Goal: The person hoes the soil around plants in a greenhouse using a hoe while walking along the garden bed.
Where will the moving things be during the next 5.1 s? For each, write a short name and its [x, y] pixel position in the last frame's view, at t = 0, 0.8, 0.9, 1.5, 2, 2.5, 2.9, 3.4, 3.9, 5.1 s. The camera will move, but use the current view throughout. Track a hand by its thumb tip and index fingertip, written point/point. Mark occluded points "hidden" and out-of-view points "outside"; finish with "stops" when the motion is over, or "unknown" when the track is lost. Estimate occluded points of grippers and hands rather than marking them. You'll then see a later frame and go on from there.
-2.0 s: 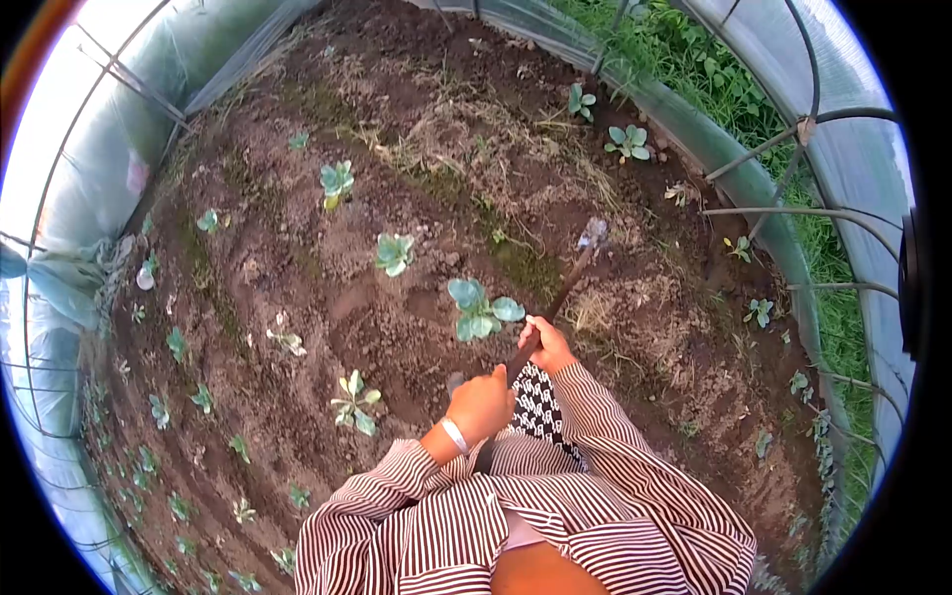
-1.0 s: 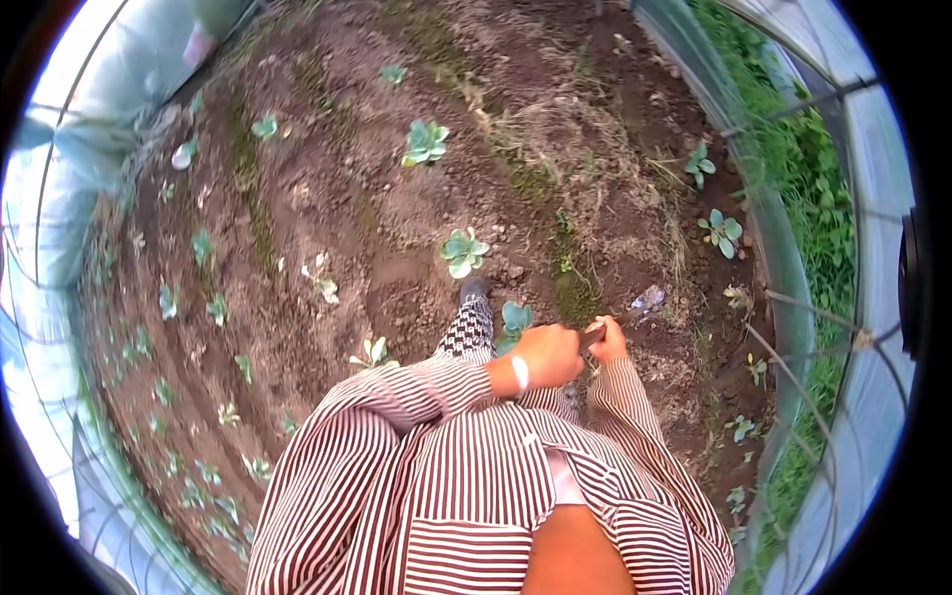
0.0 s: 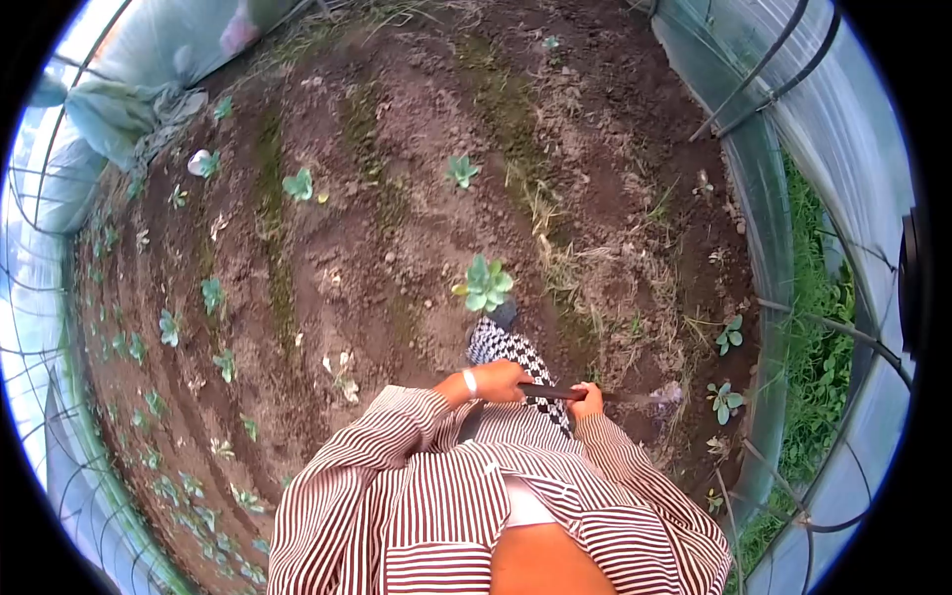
long-handled garden hoe: [595, 396] [508, 90] [487, 65] [463, 26] outside outside outside outside outside outside
left hand: [521, 403]/[532, 387] [432, 94]/[446, 81] [409, 53]/[424, 46] outside outside outside outside outside outside outside
right hand: [583, 384]/[585, 388] [504, 118]/[510, 124] [491, 96]/[496, 100] [483, 65]/[484, 64] [468, 18]/[469, 18] outside outside outside outside outside

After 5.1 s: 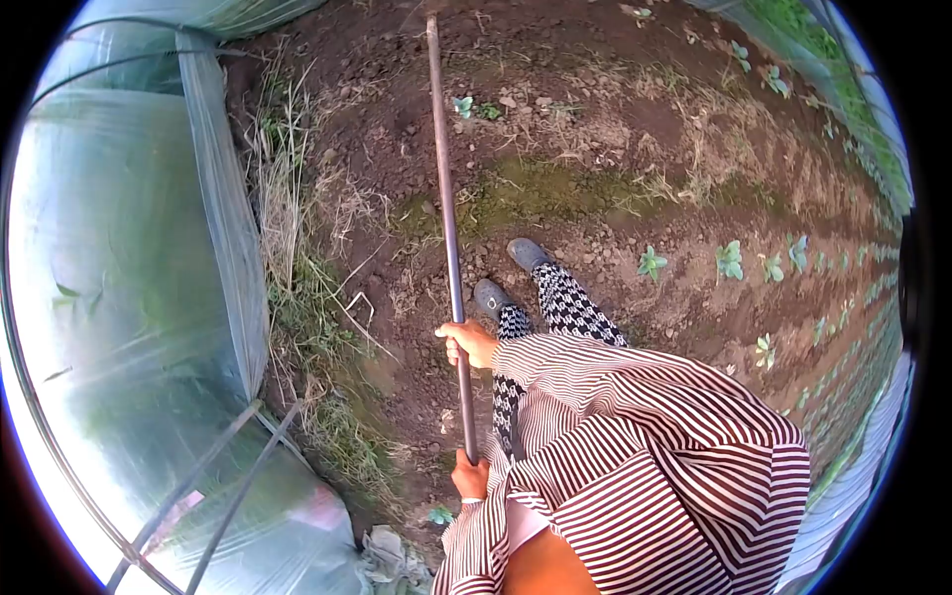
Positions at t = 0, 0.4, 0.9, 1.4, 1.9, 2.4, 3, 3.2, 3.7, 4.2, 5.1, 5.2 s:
long-handled garden hoe: [451, 245] [502, 253] [555, 204] [512, 287] [592, 182] [589, 203] [585, 223] [626, 207] [734, 147] [697, 186] [706, 193] [720, 194]
left hand: [482, 456]/[470, 457] [498, 424]/[487, 418] [509, 397]/[500, 394] [493, 480]/[482, 478] [559, 349]/[548, 347] [533, 396]/[522, 393] [535, 421]/[519, 412] [556, 383]/[543, 375] [691, 230]/[681, 227] [687, 299]/[675, 292] [665, 283]/[657, 271] [665, 283]/[658, 274]
right hand: [438, 329]/[455, 333] [480, 286]/[486, 291] [524, 241]/[531, 247] [483, 336]/[490, 341] [560, 205]/[563, 212] [555, 241]/[562, 250] [544, 266]/[554, 272] [584, 236]/[592, 243] [711, 155]/[712, 163] [678, 214]/[683, 221] [675, 203]/[681, 212] [692, 202]/[696, 210]

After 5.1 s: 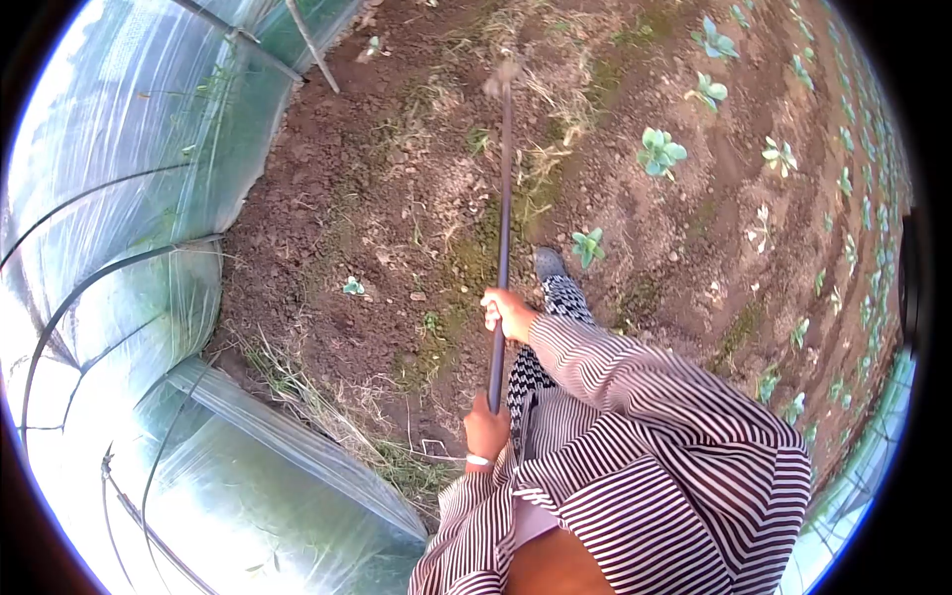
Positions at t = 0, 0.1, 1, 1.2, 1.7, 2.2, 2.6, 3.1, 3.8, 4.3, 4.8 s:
long-handled garden hoe: [504, 250] [515, 237] [583, 114] [597, 49] outside [577, 7] outside outside outside outside [461, 4]
left hand: [502, 408]/[490, 403] [506, 403]/[496, 400] [606, 224]/[608, 227] [669, 144]/[667, 141] [687, 85]/[680, 86] [597, 60]/[584, 72] [580, 26]/[567, 38] [552, 24]/[539, 30] [551, 3]/[541, 15] [565, 27]/[562, 36] [576, 52]/[573, 58]
right hand: [482, 300]/[495, 301] [489, 292]/[500, 292] [548, 147]/[555, 154] [559, 70]/[563, 76] [568, 9]/[576, 13] [557, 11]/[569, 15] [548, 9]/[558, 11] outside outside outside [463, 8]/[469, 6]

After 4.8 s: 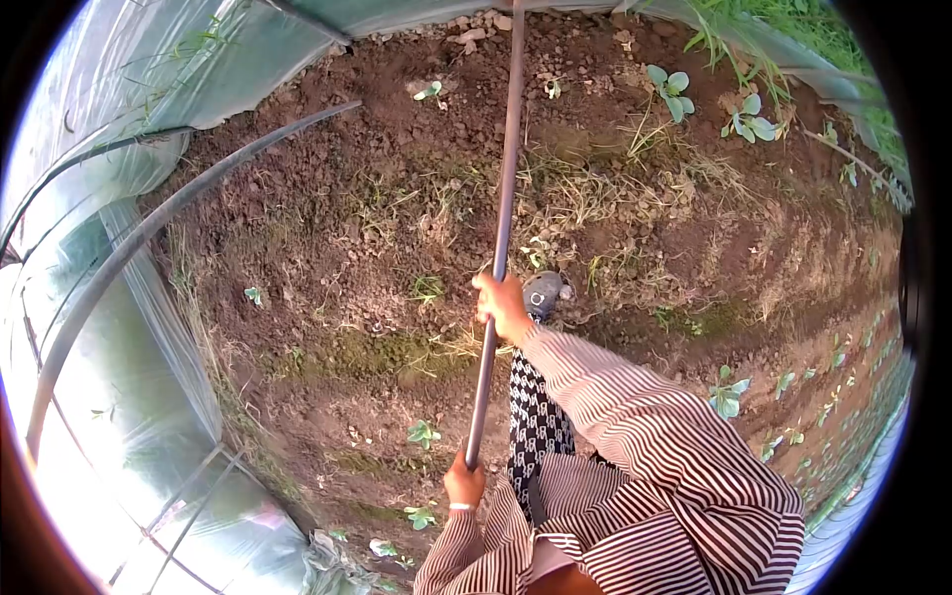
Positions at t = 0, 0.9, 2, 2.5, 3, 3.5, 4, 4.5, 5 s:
long-handled garden hoe: [503, 242] [522, 249] [634, 235] [748, 279] [712, 217] [712, 199] [735, 174] [788, 172] [774, 205]
left hand: [480, 463]/[472, 461] [487, 488]/[479, 487] [538, 467]/[524, 458] [629, 477]/[622, 473] [651, 402]/[639, 397] [648, 382]/[635, 379] [667, 367]/[660, 364] [706, 291]/[698, 284] [718, 322]/[710, 314]
right hand: [477, 282]/[486, 289] [496, 301]/[505, 307] [602, 267]/[608, 278] [725, 292]/[726, 300] [686, 235]/[690, 243] [697, 214]/[698, 223] [712, 190]/[713, 199] [780, 171]/[779, 177] [760, 209]/[757, 212]

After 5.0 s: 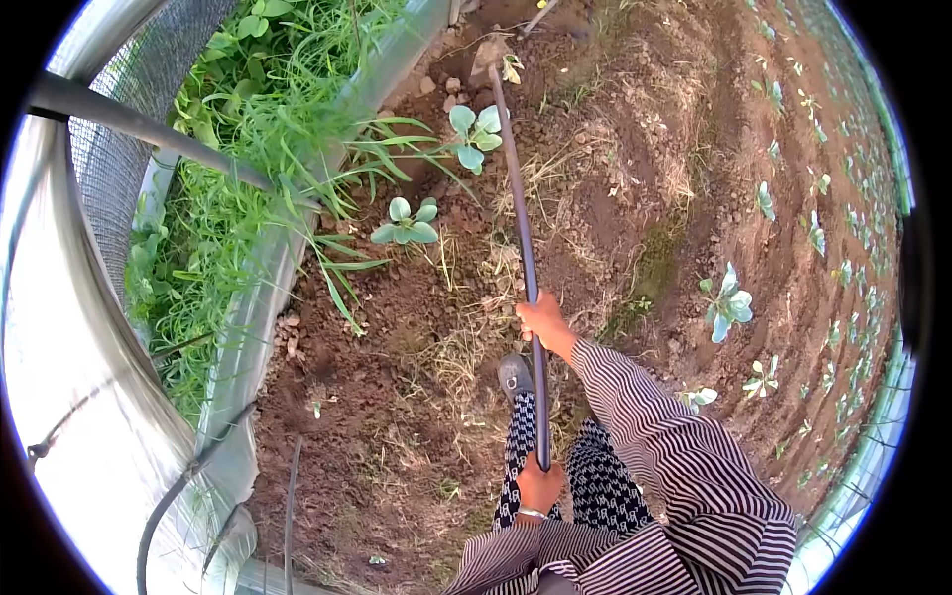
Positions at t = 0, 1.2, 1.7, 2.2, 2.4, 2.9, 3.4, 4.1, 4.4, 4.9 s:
long-handled garden hoe: [530, 268] [537, 258] [666, 283] [810, 232] [817, 205] [763, 71] [706, 18] [706, 84] [698, 39] [708, 80]
left hand: [551, 457]/[543, 455] [550, 464]/[541, 460] [602, 500]/[592, 496] [807, 375]/[802, 373] [830, 329]/[823, 323] [795, 137]/[784, 133] [786, 103]/[784, 104] [842, 186]/[841, 195] [804, 129]/[802, 135] [842, 159]/[843, 166]
right hand: [518, 301]/[524, 294] [523, 302]/[529, 301] [640, 328]/[642, 329] [795, 240]/[794, 244] [801, 212]/[800, 217] [758, 76]/[760, 81] [714, 26]/[712, 30] [750, 98]/[741, 106] [719, 45]/[717, 50] [747, 95]/[741, 104]

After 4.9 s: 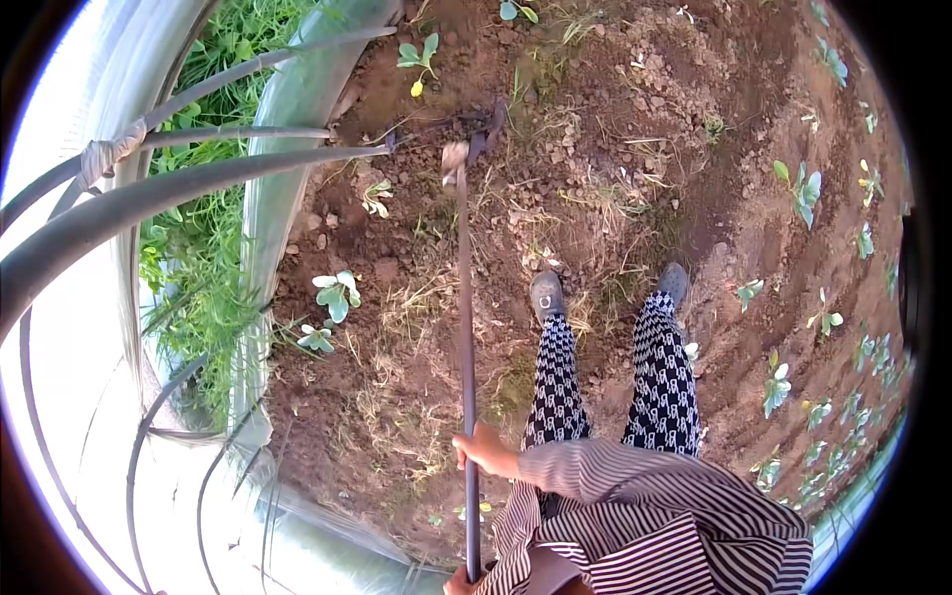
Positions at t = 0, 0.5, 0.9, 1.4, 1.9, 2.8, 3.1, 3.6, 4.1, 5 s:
long-handled garden hoe: [467, 364] [534, 256] [478, 310] [522, 276] [488, 249] [521, 218] [473, 268] [419, 286] [501, 235] [470, 169]
left hand: [482, 563]/[475, 564] [500, 512]/[500, 511] [480, 542]/[480, 536] [491, 505]/[488, 493] [462, 459]/[457, 458] [481, 449]/[476, 445] [444, 493]/[438, 491] [371, 552]/[363, 550] [470, 464]/[461, 466] [509, 344]/[501, 344]
right hand: [457, 436]/[463, 428] [509, 284]/[520, 290] [463, 339]/[480, 331] [503, 302]/[516, 298] [479, 256]/[495, 251] [502, 229]/[519, 229] [461, 280]/[480, 277] [401, 303]/[418, 299] [479, 260]/[493, 257] [466, 185]/[479, 185]

